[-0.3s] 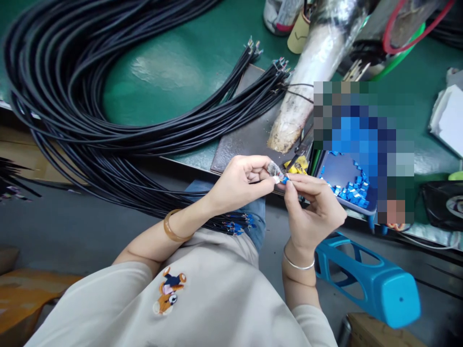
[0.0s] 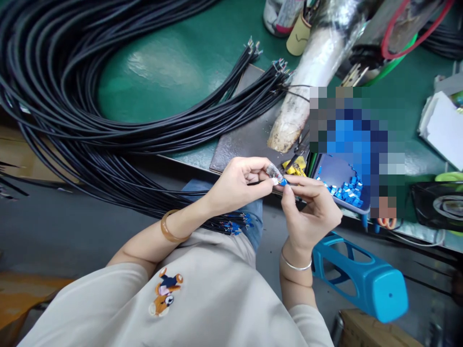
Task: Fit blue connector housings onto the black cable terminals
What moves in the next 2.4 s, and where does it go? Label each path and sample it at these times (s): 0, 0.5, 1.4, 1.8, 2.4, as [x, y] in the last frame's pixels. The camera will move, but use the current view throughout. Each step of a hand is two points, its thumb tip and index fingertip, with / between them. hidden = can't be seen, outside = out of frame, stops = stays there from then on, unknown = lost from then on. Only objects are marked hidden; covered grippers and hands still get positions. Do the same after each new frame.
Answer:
small blue connector housing: [284, 181] [286, 187] [283, 183] [284, 179] [288, 173]
left hand: [279, 184]/[276, 185] [276, 188]/[271, 190] [276, 186]/[272, 189] [280, 181]/[274, 188] [281, 173]/[272, 180]
right hand: [284, 187]/[286, 189] [291, 190]/[295, 192] [285, 188]/[287, 187] [284, 186]/[287, 184] [284, 182]/[287, 180]

